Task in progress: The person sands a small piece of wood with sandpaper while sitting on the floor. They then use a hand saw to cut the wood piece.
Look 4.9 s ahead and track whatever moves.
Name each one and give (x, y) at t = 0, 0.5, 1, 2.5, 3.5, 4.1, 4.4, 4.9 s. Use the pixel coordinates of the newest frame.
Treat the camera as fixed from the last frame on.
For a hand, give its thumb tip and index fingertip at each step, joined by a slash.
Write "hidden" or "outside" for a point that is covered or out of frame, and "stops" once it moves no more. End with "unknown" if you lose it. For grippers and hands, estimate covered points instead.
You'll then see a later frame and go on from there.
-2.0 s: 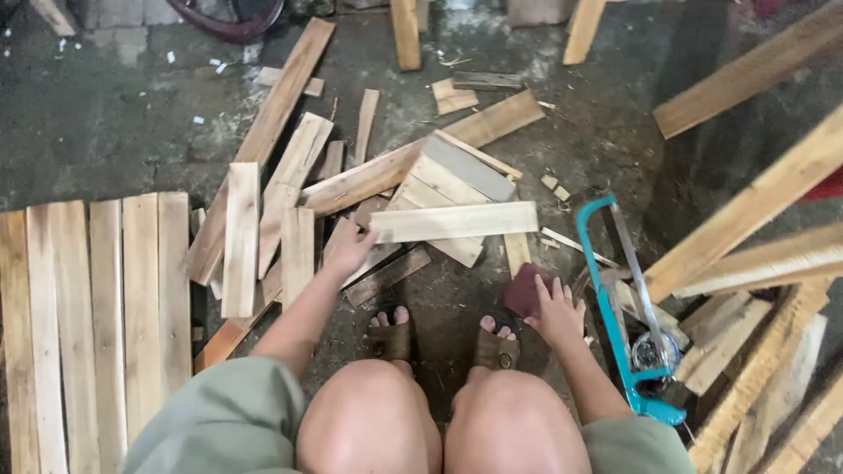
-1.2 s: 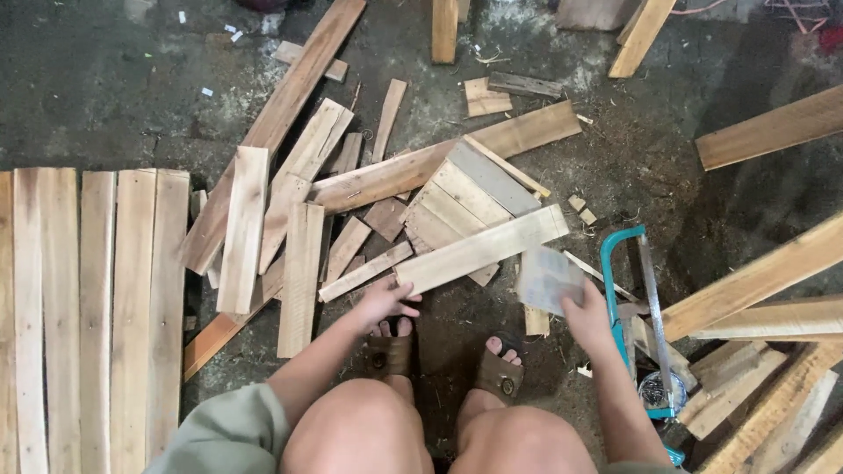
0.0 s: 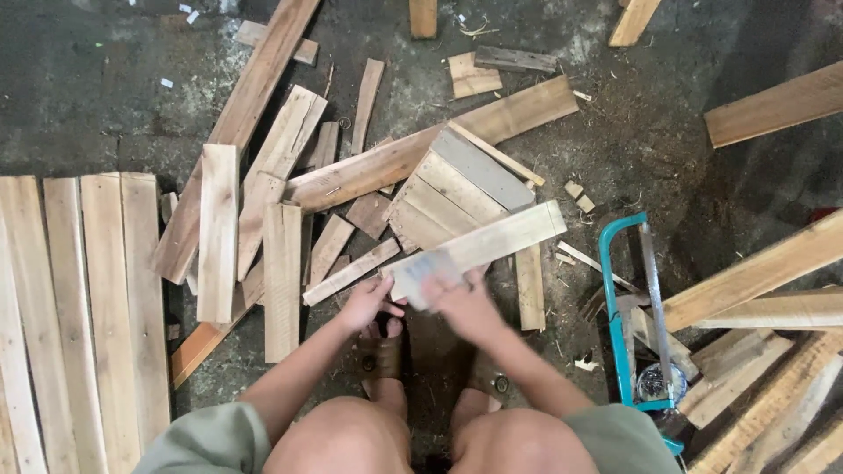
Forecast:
short pale wooden plank: (474, 248) (470, 246) (472, 248) (467, 251) (465, 262) (478, 261) stops
sandpaper sheet: (424, 275) (424, 272) (431, 283) (523, 210) (417, 291) (473, 244) (554, 221) (540, 227)
left hand: (389, 274)/(393, 290) (389, 284)/(396, 296) (387, 287)/(394, 297) (388, 286)/(391, 300) (396, 299)/(391, 291) (400, 299)/(384, 298) (401, 304)/(387, 305) (398, 307)/(395, 297)
right hand: (438, 299)/(422, 301) (434, 299)/(414, 281) (447, 309)/(425, 296) (527, 230)/(519, 214) (452, 296)/(442, 282) (496, 276)/(481, 260) (545, 253)/(538, 239) (537, 265)/(528, 248)

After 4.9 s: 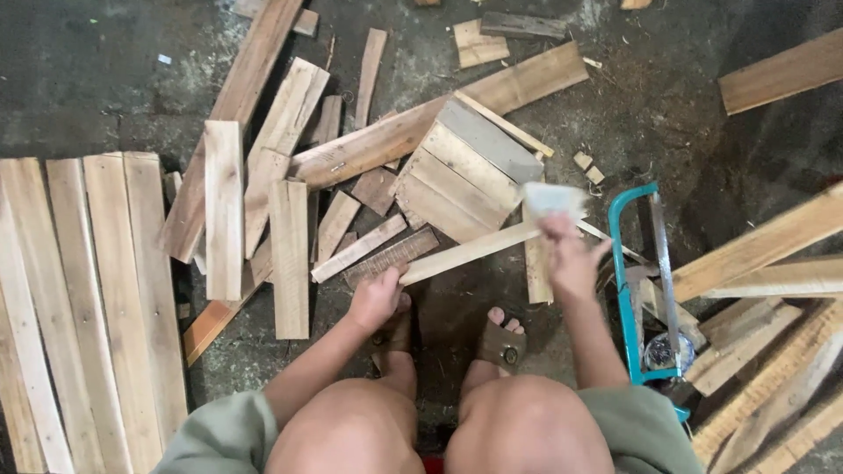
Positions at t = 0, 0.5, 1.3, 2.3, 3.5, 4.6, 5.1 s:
short pale wooden plank: (487, 244) (497, 270) (467, 241) stops
sandpaper sheet: (553, 204) (528, 233) (497, 206) (516, 201) (434, 252) (536, 193) (477, 217)
left hand: (406, 285)/(403, 275) (412, 273)/(423, 270) (393, 259)/(391, 255) (391, 268)/(392, 259) (378, 265)/(390, 266) (376, 265)/(383, 272) (377, 267)/(384, 272)
right hand: (548, 243)/(540, 225) (525, 268)/(521, 255) (495, 244)/(488, 221) (518, 236)/(513, 217) (462, 263)/(452, 247) (527, 227)/(534, 208) (497, 236)/(513, 238)

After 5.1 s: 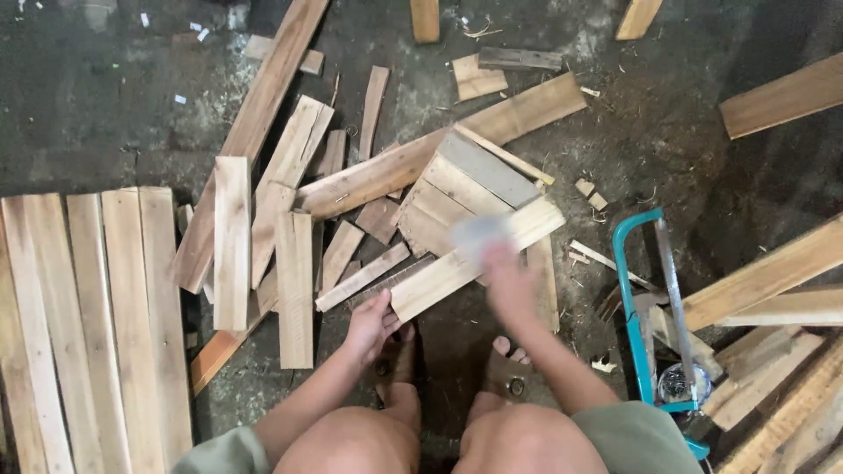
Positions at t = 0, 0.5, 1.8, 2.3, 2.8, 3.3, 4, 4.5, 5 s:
short pale wooden plank: (476, 259) (479, 258) (468, 262) (458, 255) (460, 262) (464, 258) (467, 255) (458, 247) (475, 287)
sandpaper sheet: (481, 238) (460, 265) (519, 199) (528, 214) (482, 231) (432, 281) (520, 209) (485, 257) (507, 239)
left hand: (385, 289)/(392, 295) (416, 308)/(404, 293) (404, 304)/(391, 295) (390, 294)/(381, 282) (372, 289)/(370, 300) (379, 288)/(379, 300) (404, 319)/(408, 292) (411, 313)/(402, 313) (409, 311)/(401, 306)
right hand: (501, 256)/(517, 258) (486, 292)/(469, 267) (516, 242)/(512, 223) (525, 260)/(526, 232) (504, 265)/(490, 241) (463, 290)/(447, 274) (529, 244)/(513, 222) (500, 291)/(492, 266) (514, 276)/(504, 250)

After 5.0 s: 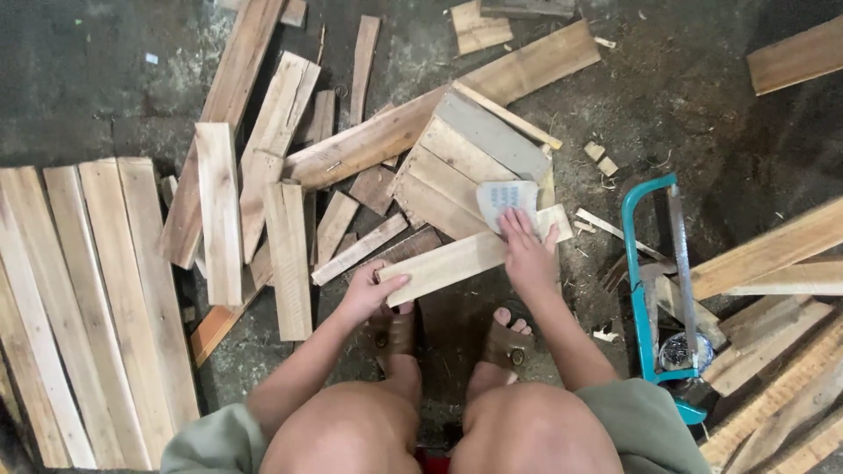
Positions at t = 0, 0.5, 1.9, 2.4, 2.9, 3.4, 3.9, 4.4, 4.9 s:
short pale wooden plank: (473, 255) (468, 223) (469, 226) (448, 224) (431, 216) (430, 216) (454, 223) (452, 223) (448, 227)
sandpaper sheet: (507, 204) (496, 200) (506, 192) (564, 257) (541, 270) (544, 280) stops
left hand: (406, 282)/(398, 277) (356, 244)/(387, 257) (386, 266)/(389, 271) (355, 246)/(356, 247) (346, 235)/(344, 235) (379, 249)/(339, 213) (435, 231)/(432, 186) (486, 237)/(489, 194) (484, 240)/(494, 205)
right hand: (514, 242)/(503, 215) (502, 238)/(482, 210) (501, 245)/(500, 219) (551, 281)/(550, 266) (543, 301)/(540, 282) (631, 342)/(674, 342) (624, 356)/(657, 354) (647, 371)/(658, 369) (645, 371)/(658, 371)

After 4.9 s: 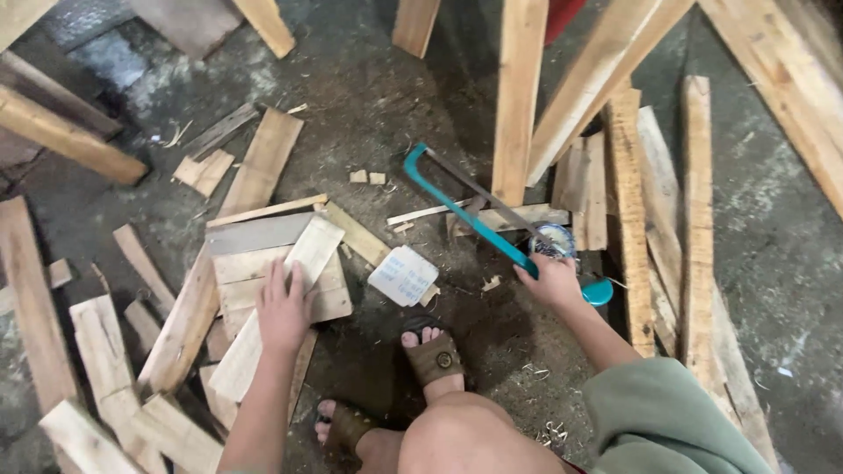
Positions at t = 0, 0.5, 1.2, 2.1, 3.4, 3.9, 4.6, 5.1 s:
teal hacksaw: (498, 221) (511, 222) (514, 228) (336, 195) (289, 213) (292, 228) (304, 210) (303, 213)
left hand: (318, 293)/(299, 265) (321, 285)/(303, 262) (319, 283)/(301, 260) (320, 285)/(300, 265) (300, 252)/(269, 243) stops
right hand: (518, 271)/(531, 261) (537, 267)/(558, 262) (554, 296)/(561, 263) (409, 271)/(399, 275) (376, 266)/(378, 253) (384, 289)/(370, 265) (395, 276)/(381, 270) (392, 260)/(375, 265)

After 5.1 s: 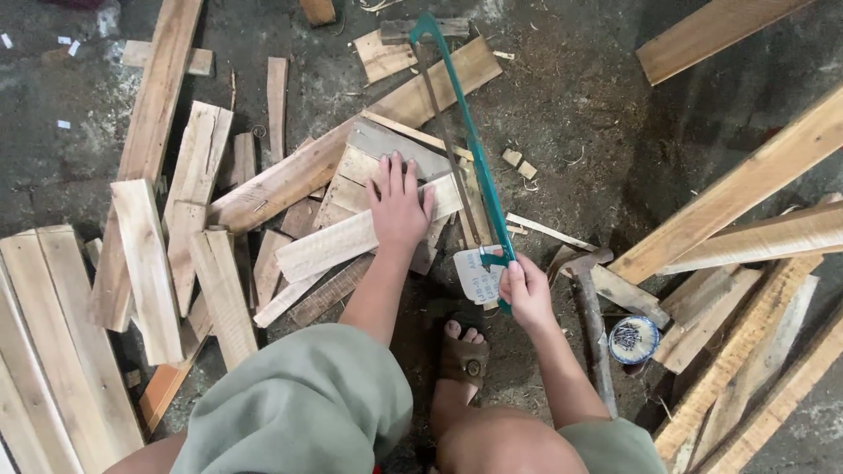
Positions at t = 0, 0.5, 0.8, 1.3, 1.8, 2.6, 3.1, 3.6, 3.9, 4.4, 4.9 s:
teal hacksaw: (465, 161) (451, 147) (464, 191) (453, 160) (458, 166) (464, 166) (459, 175) (473, 203) (447, 145) (478, 232) (469, 199)
left hand: (432, 189)/(412, 161) (453, 213)/(438, 174) (453, 211)/(438, 173) (452, 217)/(438, 173) (454, 219)/(442, 177) (455, 225)/(444, 181) (457, 221)/(441, 181) (455, 222)/(440, 180) (451, 217)/(436, 179) (454, 222)/(437, 181) (456, 224)/(439, 184)
right hand: (516, 262)/(495, 253) (499, 263)/(485, 261) (507, 310)/(498, 292) (498, 283)/(492, 269) (497, 280)/(494, 265) (495, 278)/(488, 265) (493, 293)/(493, 275) (524, 314)/(519, 297) (485, 261)/(483, 247) (526, 340)/(519, 321) (507, 319)/(505, 302)

